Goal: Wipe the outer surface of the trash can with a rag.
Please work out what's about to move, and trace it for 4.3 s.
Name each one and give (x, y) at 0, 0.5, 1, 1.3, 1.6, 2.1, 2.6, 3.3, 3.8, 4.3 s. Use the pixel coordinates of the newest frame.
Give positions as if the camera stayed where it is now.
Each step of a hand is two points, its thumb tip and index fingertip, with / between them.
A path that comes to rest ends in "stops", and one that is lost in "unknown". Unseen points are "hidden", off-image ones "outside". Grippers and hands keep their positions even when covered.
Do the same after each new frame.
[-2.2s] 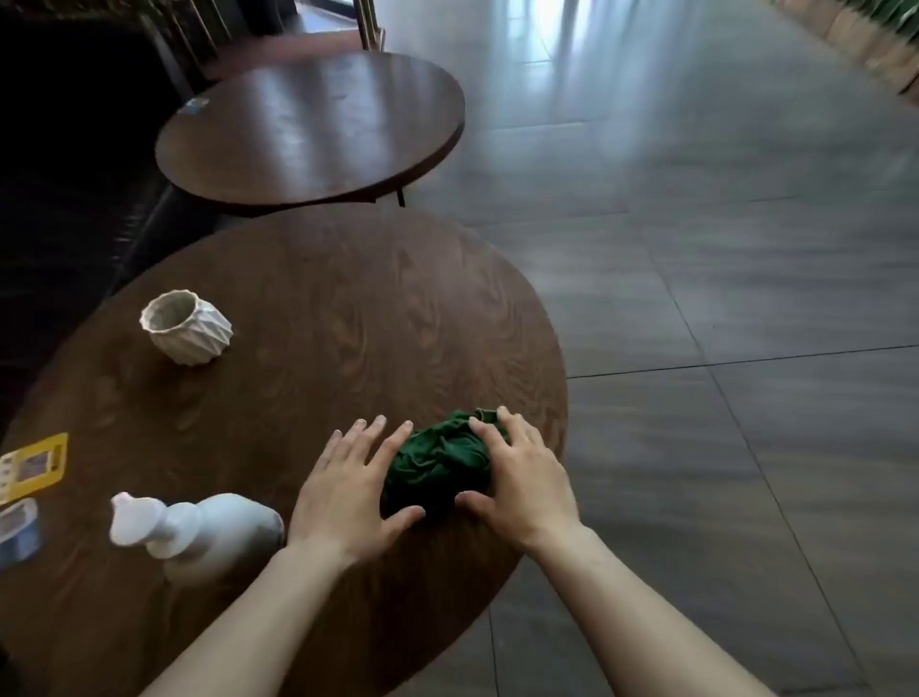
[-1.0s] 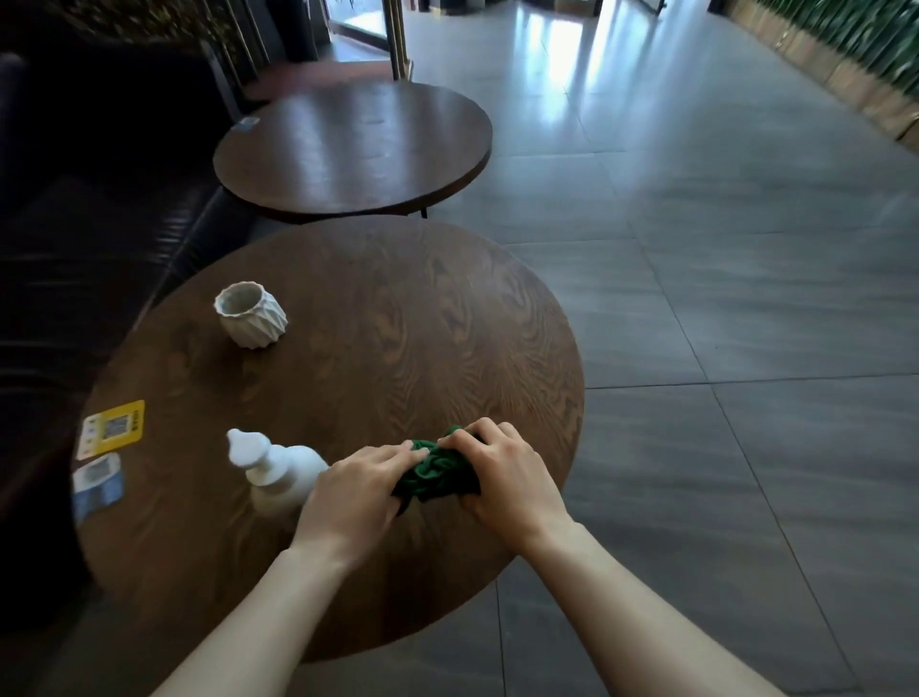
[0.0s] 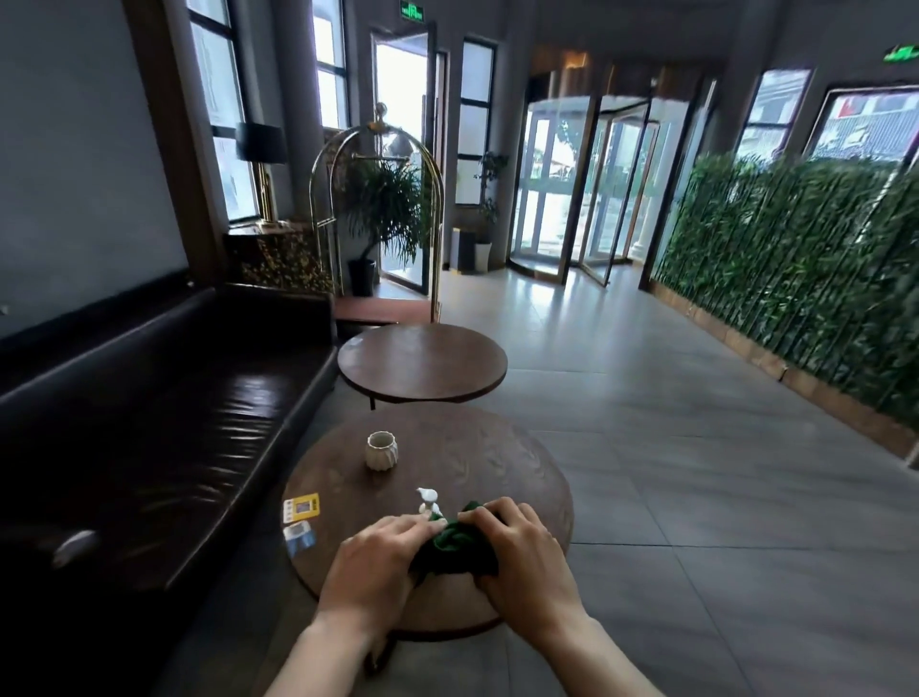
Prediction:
green rag: (455, 546) (481, 603) outside outside outside outside outside outside outside outside
left hand: (429, 560)/(453, 520) (438, 634)/(464, 576) outside outside outside outside outside outside outside outside
right hand: (479, 559)/(457, 512) (500, 622)/(483, 559) outside outside outside outside outside outside outside outside

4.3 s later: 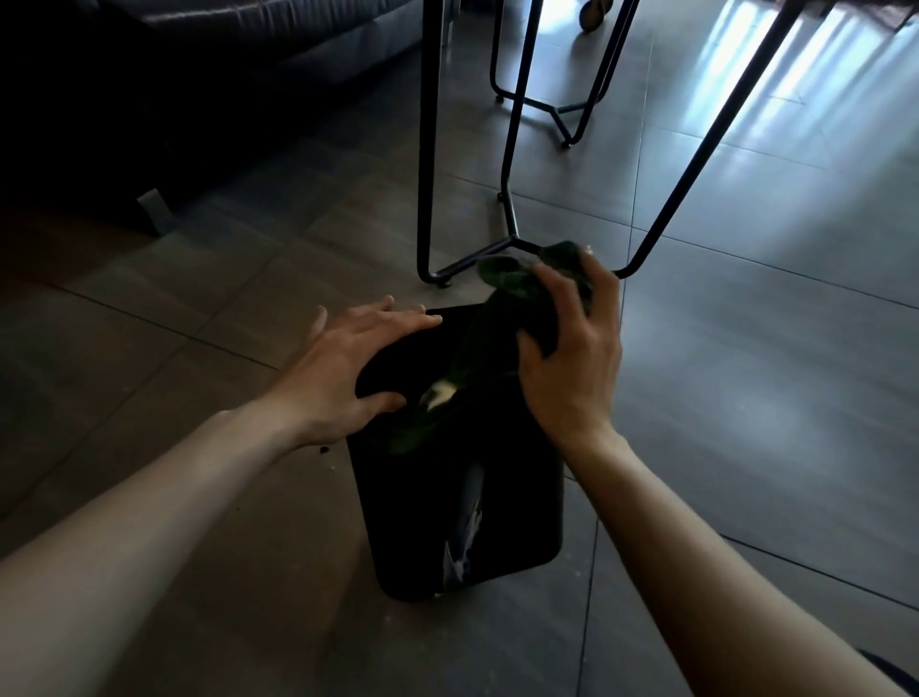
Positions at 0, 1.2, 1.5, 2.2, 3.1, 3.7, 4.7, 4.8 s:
green rag: (505, 323) (503, 396) (477, 369) (496, 442) (509, 345) (509, 383) (549, 431) (534, 432)
black trash can: (457, 453) (457, 440) (461, 435) (467, 434) (478, 452) (494, 448) stops
left hand: (401, 400)/(435, 310) (401, 394)/(431, 303) (401, 393)/(431, 302) (406, 398)/(435, 305) (409, 406)/(440, 314) (420, 407)/(456, 315) (418, 399)/(446, 305) (418, 400)/(444, 305)
right hand: (521, 329)/(537, 268) (502, 438)/(479, 390) (458, 442)/(458, 373) (484, 481)/(483, 422) (491, 375)/(512, 305) (490, 435)/(485, 378) (536, 453)/(561, 394) (522, 464)/(542, 400)

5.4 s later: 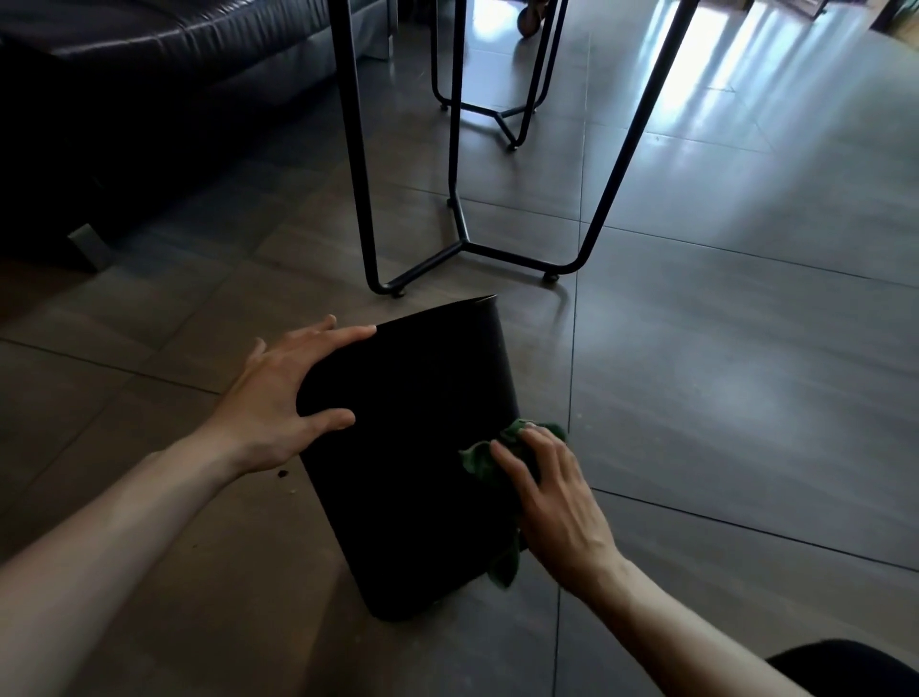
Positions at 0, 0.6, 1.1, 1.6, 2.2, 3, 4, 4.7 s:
green rag: (510, 474) (587, 399) (555, 374) (550, 402) (446, 332) (455, 339) (442, 388) (479, 428)
black trash can: (412, 454) (428, 469) (392, 487) (418, 482) (417, 470) (424, 474) (430, 488) (431, 494)
left hand: (354, 413)/(371, 317) (358, 429)/(390, 334) (294, 450)/(328, 366) (336, 371)/(341, 276) (396, 375)/(397, 289) (379, 378)/(383, 295) (391, 397)/(398, 315) (392, 399)/(402, 315)
right hand: (510, 497)/(503, 437) (591, 416)/(589, 362) (547, 388)/(504, 347) (487, 374)/(490, 350) (424, 352)/(447, 289) (445, 379)/(424, 336) (460, 435)/(430, 393) (423, 513)/(387, 484)

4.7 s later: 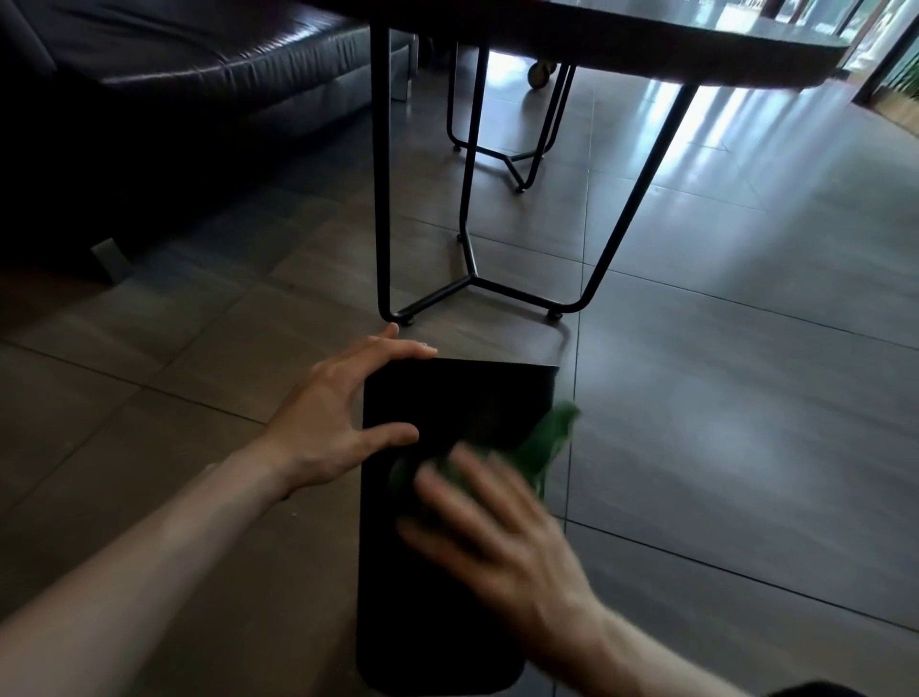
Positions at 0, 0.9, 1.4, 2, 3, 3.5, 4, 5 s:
green rag: (495, 463) (498, 417) (473, 442) (510, 532) (551, 411) (538, 385) (477, 458) (471, 442)
black trash can: (448, 526) (452, 526) (450, 525) (457, 522) (402, 511) (441, 493) (430, 503) (441, 504)
left hand: (413, 430)/(429, 351) (420, 442)/(434, 359) (420, 447)/(436, 361) (419, 454)/(435, 363) (316, 455)/(329, 382) (432, 449)/(461, 366) (370, 441)/(392, 371) (376, 452)/(399, 377)
right hand: (437, 544)/(405, 513) (462, 469)/(446, 413) (446, 506)/(419, 464) (449, 614)/(422, 603) (513, 423)/(509, 407) (503, 385)/(504, 363) (405, 546)/(384, 497) (458, 485)/(450, 430)

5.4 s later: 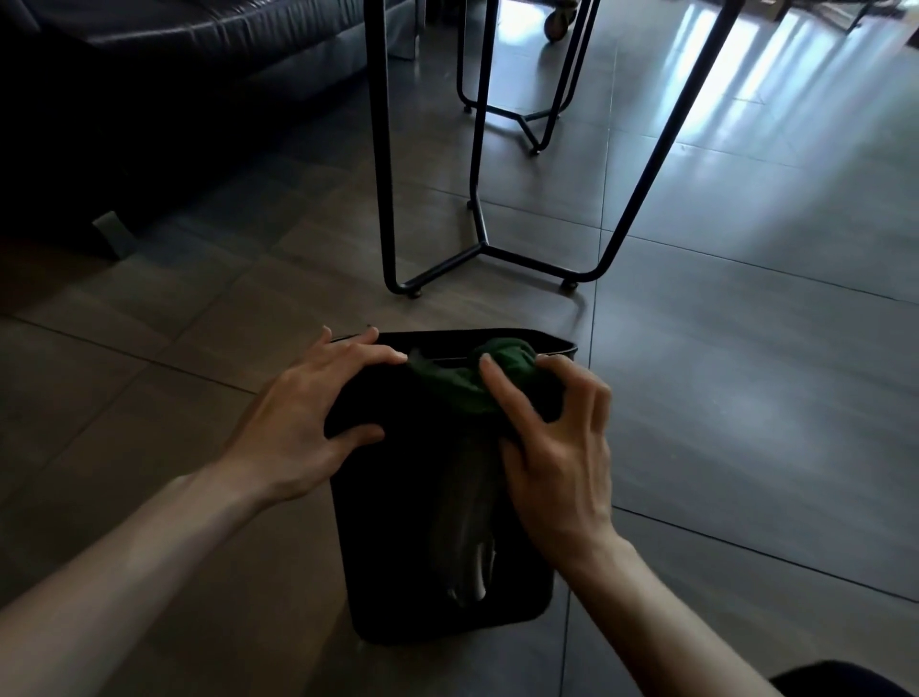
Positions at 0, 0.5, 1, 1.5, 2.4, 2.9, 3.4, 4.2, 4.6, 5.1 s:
green rag: (491, 381) (493, 408) (518, 476) (471, 441) (536, 387) (555, 382) (522, 376) (522, 460) (529, 470) (518, 447)
right hand: (505, 416)/(491, 358) (513, 431)/(493, 378) (475, 493)/(457, 469) (421, 505)/(449, 438) (521, 413)/(549, 359) (537, 412)/(570, 350) (514, 405)/(523, 342) (495, 493)/(496, 432) (499, 509)/(525, 437) (500, 488)/(519, 417)

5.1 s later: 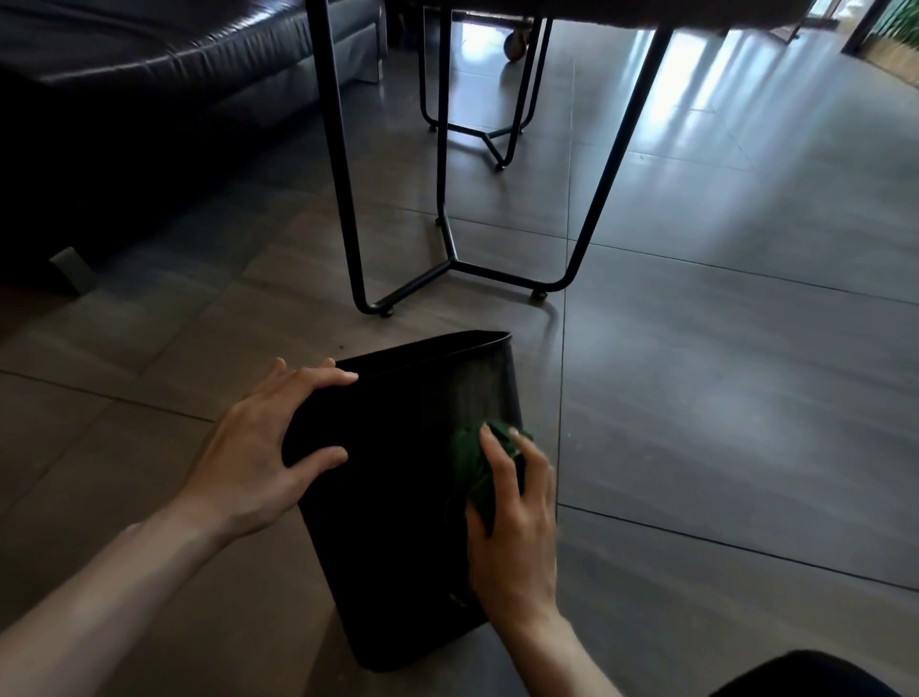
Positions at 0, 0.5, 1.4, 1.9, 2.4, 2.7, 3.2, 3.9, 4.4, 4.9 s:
green rag: (485, 463) (478, 485) (464, 579) (495, 534) (466, 427) (455, 533) (467, 508) (494, 549) (506, 367) (494, 423)
black trash can: (409, 497) (408, 494) (410, 485) (407, 486) (407, 496) (418, 500) (417, 500) (421, 505) (425, 493) (418, 480)
left hand: (344, 466)/(362, 384) (344, 457)/(354, 375) (339, 438)/(341, 366) (338, 443)/(341, 372) (347, 450)/(350, 377) (352, 452)/(357, 377) (351, 452)/(356, 376) (353, 460)/(361, 381) (355, 458)/(366, 380) (351, 446)/(358, 373)
right hand: (470, 505)/(484, 433) (460, 523)/(485, 455) (423, 621)/(454, 539) (479, 552)/(515, 500) (434, 455)/(467, 395) (426, 572)/(400, 533) (435, 568)/(410, 537) (453, 611)/(424, 592) (500, 398)/(502, 339) (502, 461)/(491, 405)

